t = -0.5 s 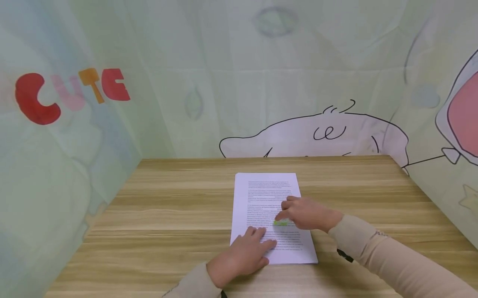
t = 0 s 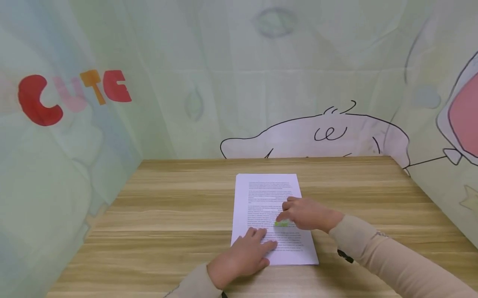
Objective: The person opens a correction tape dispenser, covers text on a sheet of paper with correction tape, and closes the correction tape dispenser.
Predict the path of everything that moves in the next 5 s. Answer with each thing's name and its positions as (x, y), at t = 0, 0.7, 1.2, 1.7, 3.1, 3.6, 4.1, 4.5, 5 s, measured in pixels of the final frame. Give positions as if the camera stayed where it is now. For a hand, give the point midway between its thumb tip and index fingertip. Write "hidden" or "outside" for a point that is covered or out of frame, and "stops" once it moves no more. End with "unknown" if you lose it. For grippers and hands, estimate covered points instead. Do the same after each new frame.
green correction tape dispenser: (283, 222) (284, 222) (285, 222) (287, 223) (292, 222) (294, 223) stops
right hand: (275, 217) (274, 218) (276, 218) (278, 218) (283, 219) (286, 218) stops

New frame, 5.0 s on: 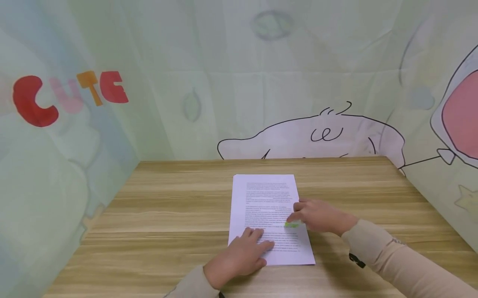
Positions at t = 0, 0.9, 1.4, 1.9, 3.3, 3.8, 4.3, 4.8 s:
left hand: (261, 252) (261, 250) (263, 239) (263, 221) (264, 222) (263, 221) (260, 223) (265, 225)
right hand: (285, 219) (284, 211) (279, 216) (276, 212) (272, 224) stops

